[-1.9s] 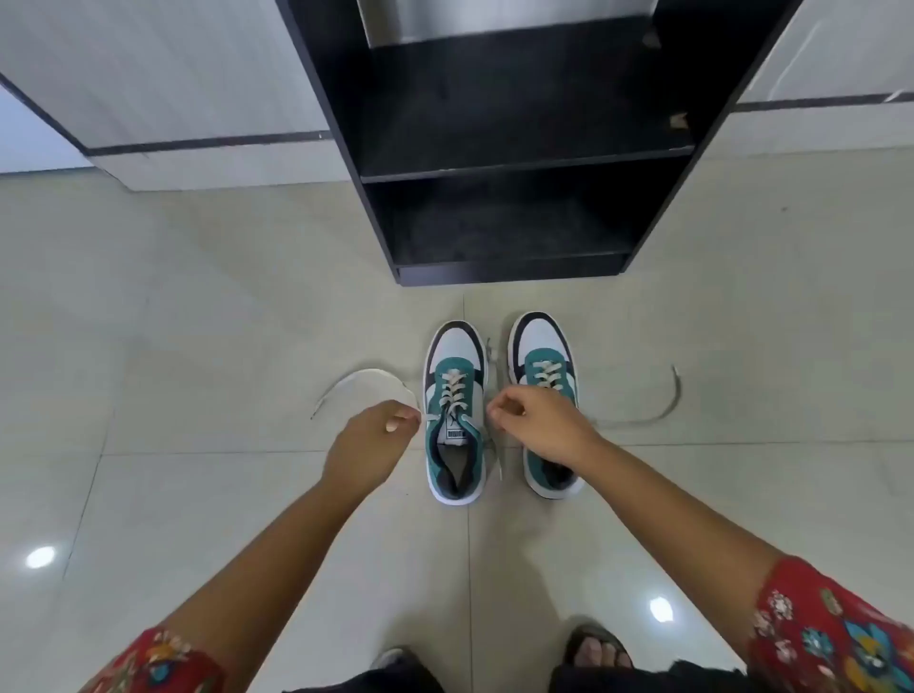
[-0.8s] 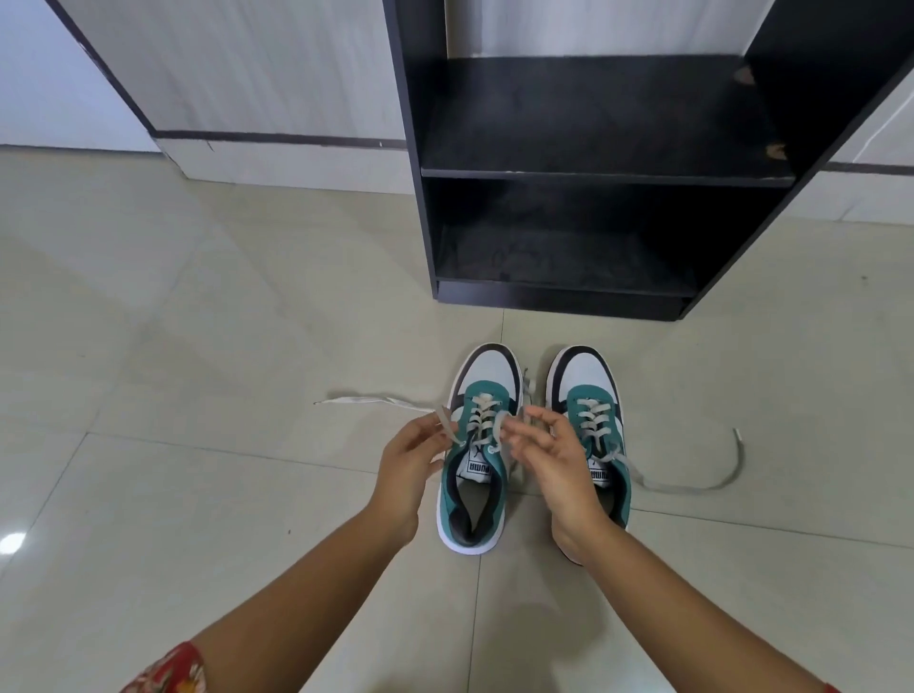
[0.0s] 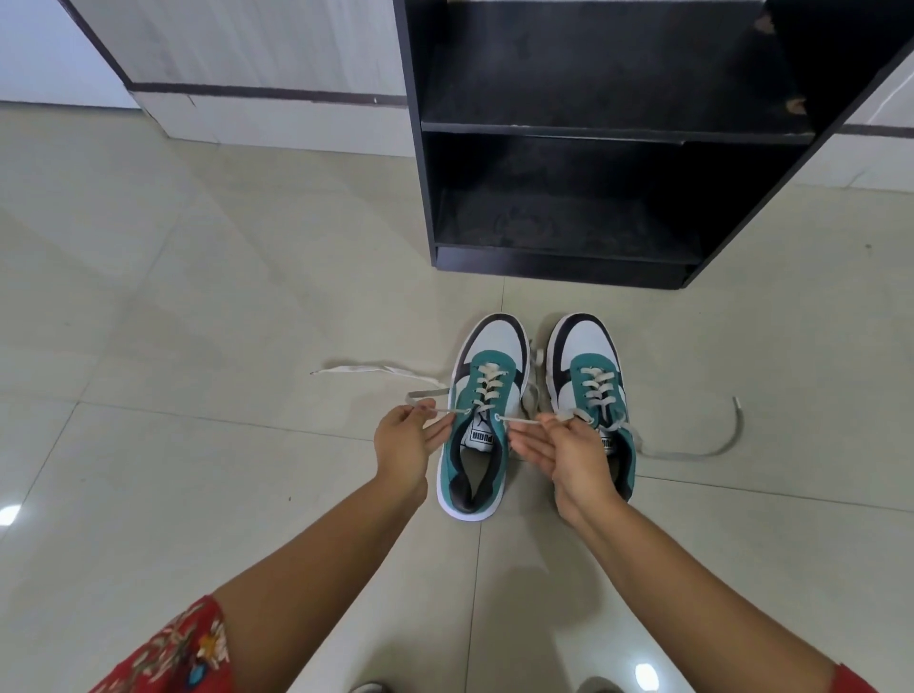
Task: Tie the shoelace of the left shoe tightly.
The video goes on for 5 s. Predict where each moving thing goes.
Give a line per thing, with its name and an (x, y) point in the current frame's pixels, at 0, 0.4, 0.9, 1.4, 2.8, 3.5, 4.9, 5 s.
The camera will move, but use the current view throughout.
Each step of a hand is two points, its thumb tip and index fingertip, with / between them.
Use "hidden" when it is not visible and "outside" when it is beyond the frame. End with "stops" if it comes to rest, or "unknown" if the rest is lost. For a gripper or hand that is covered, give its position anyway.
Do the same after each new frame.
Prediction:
left hand: (428, 410)/(435, 410) (457, 403)/(472, 408) (456, 392)/(468, 406) (389, 339)/(382, 329) (486, 378)/(498, 381) (478, 373)/(470, 410) (467, 412)/(479, 393) (468, 403)/(473, 401)
right hand: (543, 412)/(532, 417) (498, 403)/(486, 408) (508, 396)/(496, 411) (602, 365)/(591, 344) (498, 379)/(487, 397) (499, 428)/(492, 375) (502, 421)/(509, 398) (504, 423)/(512, 395)

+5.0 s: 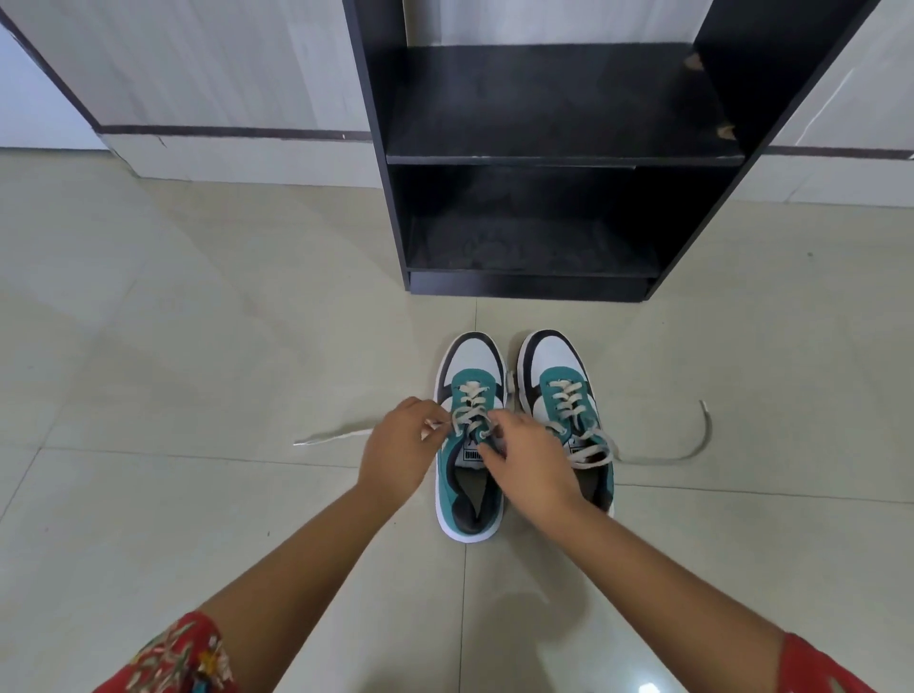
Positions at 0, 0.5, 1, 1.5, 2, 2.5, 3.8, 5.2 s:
left hand: (445, 423)/(451, 420) (397, 416)/(401, 421) (444, 432)/(451, 421) (425, 424)/(425, 437) (440, 393)/(463, 401) (462, 409)/(468, 386) (466, 422)/(453, 423) (431, 418)/(441, 425)
right hand: (481, 439)/(488, 412) (535, 433)/(517, 430) (477, 440)/(491, 442) (495, 436)/(509, 452) (490, 403)/(472, 406) (480, 414)/(487, 408) (478, 405)/(466, 424) (522, 415)/(519, 434)

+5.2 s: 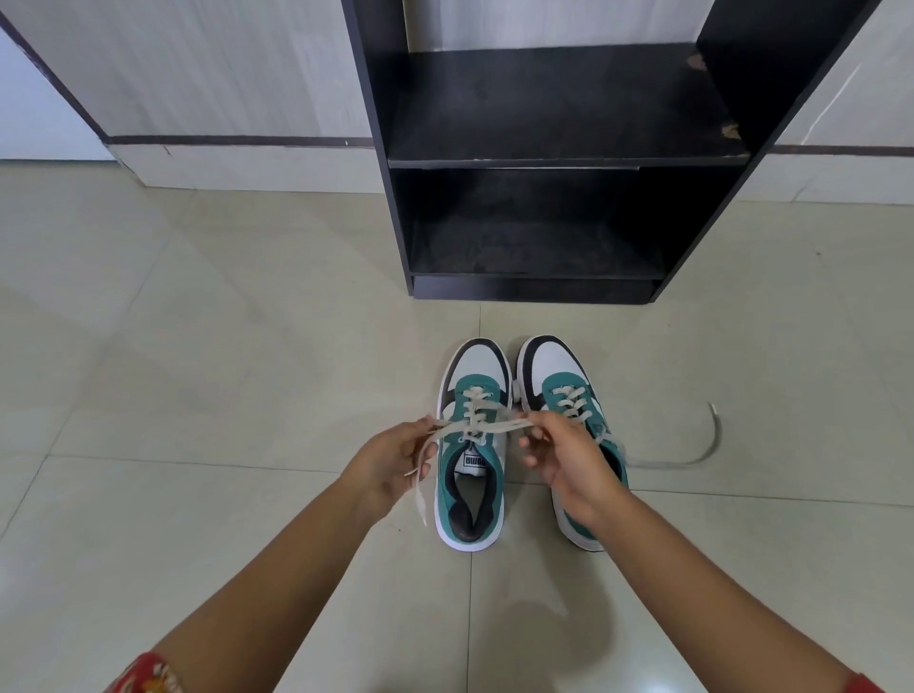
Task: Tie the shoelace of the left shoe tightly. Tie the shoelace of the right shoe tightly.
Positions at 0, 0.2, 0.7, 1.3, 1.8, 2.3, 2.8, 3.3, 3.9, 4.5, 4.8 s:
teal and white sneaker: (471, 444) (472, 444) (473, 444) (473, 446) (385, 420) stops
teal and white sneaker: (570, 440) (570, 440) (570, 440) (570, 440) (570, 440) (575, 444) (546, 446) stops
left hand: (435, 423)/(446, 430) (425, 433)/(427, 441) (407, 429)/(406, 435) (479, 471)/(448, 441) (349, 425)/(352, 397) (399, 461)/(381, 417) (509, 470)/(517, 465) (520, 425)/(523, 420) (535, 434)/(536, 431) (465, 438)/(465, 431) (483, 425)/(484, 429)
right hand: (527, 418)/(525, 438) (542, 427)/(559, 443) (549, 441)/(557, 449) (493, 481)/(496, 473) (512, 477)/(504, 485) (610, 466)/(606, 429) (567, 476)/(577, 453) (596, 452)/(608, 462) (572, 440)/(570, 437) (617, 444)/(615, 454) (614, 444)/(611, 457)

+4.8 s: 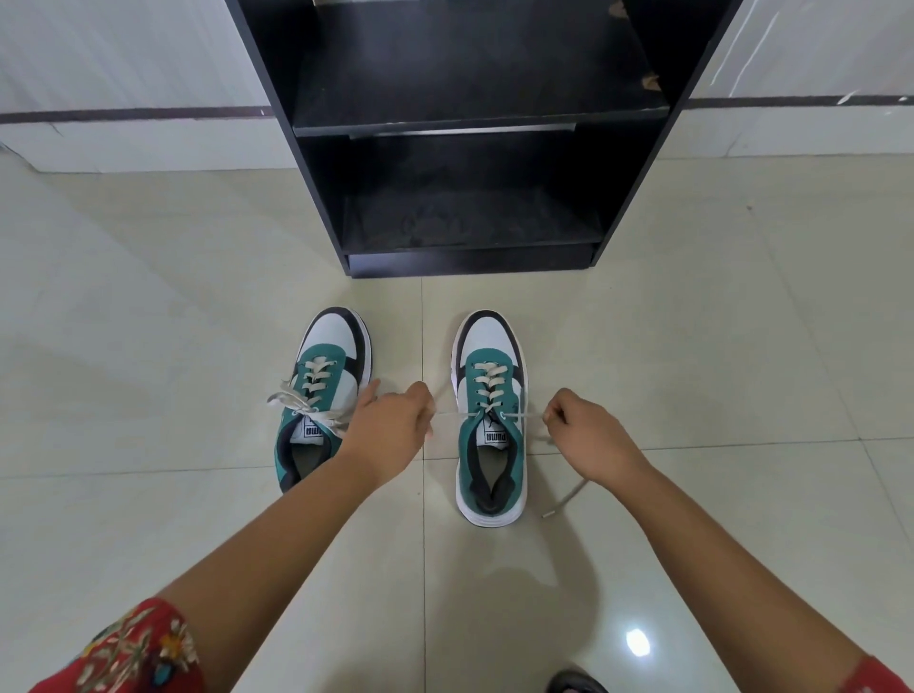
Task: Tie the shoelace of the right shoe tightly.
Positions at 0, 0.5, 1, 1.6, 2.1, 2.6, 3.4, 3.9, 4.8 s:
left hand: (423, 404)/(426, 408) (424, 397)/(436, 423) (448, 427)/(457, 431) (471, 394)/(484, 397) (469, 383)/(461, 401) (465, 379)/(466, 400) (382, 332)/(371, 375) (433, 402)/(454, 380) (406, 418)/(410, 409)
right hand: (553, 411)/(552, 424) (545, 419)/(557, 438) (520, 426)/(527, 456) (488, 403)/(475, 409) (495, 417)/(495, 410) (495, 432)/(481, 390) (576, 351)/(587, 397) (534, 427)/(527, 412) (541, 451)/(532, 462)

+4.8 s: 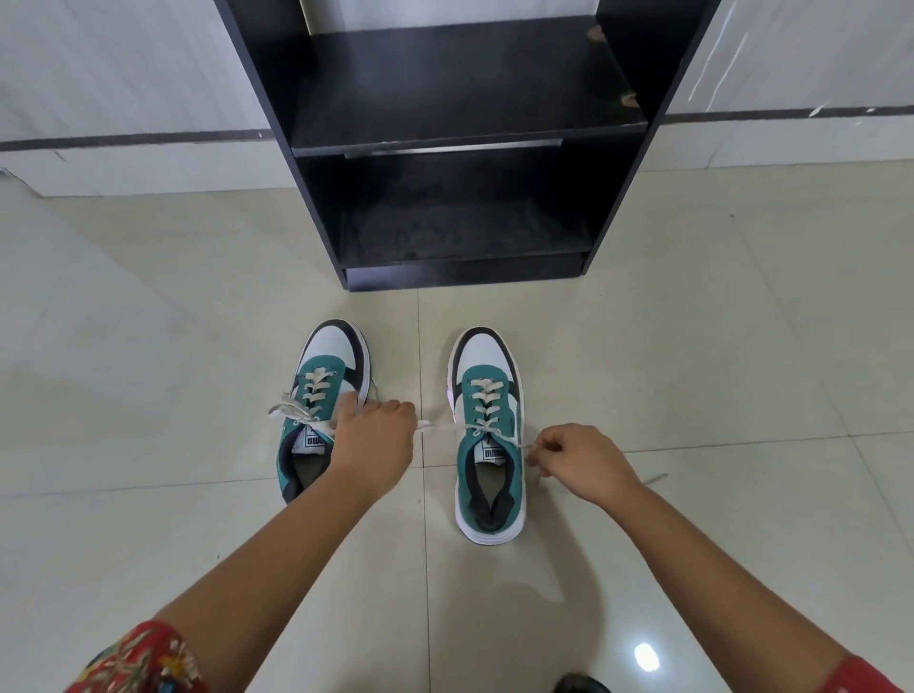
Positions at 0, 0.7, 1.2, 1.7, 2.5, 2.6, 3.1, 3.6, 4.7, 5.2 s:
left hand: (405, 425)/(409, 416) (443, 418)/(441, 430) (441, 379)/(460, 402) (486, 416)/(487, 393) (481, 414)/(472, 404) (482, 412)/(476, 402) (478, 423)/(481, 426) (451, 409)/(464, 419) (434, 418)/(447, 425) (439, 410)/(448, 415)
right hand: (538, 454)/(530, 465) (518, 438)/(524, 449) (524, 408)/(529, 432) (489, 407)/(500, 401) (490, 393)/(483, 408) (488, 395)/(478, 416) (484, 422)/(489, 445) (499, 425)/(508, 445) (545, 420)/(546, 429) (544, 417)/(562, 427)

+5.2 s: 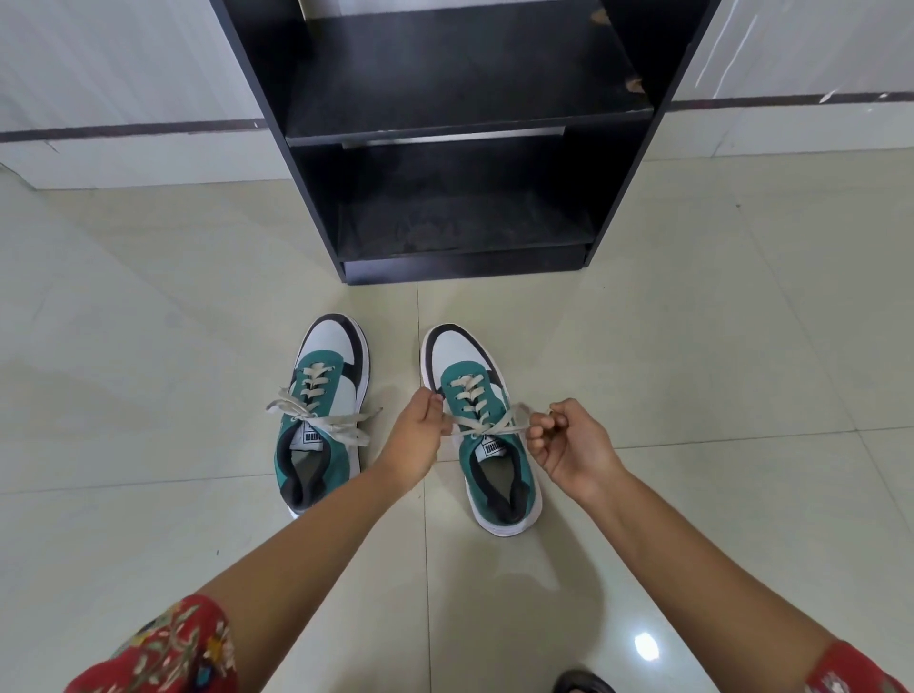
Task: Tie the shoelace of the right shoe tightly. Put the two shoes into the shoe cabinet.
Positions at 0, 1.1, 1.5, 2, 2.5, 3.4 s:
teal and white sneaker: (321, 414) (321, 414) (325, 419) (330, 338) hidden outside
teal and white sneaker: (481, 429) (468, 433) (459, 428) (457, 334) hidden outside
left hand: (439, 405)/(448, 411) (421, 458)/(390, 412) (335, 500)/(323, 465) (328, 435)/(308, 417) unknown
right hand: (545, 412)/(564, 422) (467, 495)/(488, 438) (461, 509)/(478, 483) (457, 448)/(488, 418) unknown

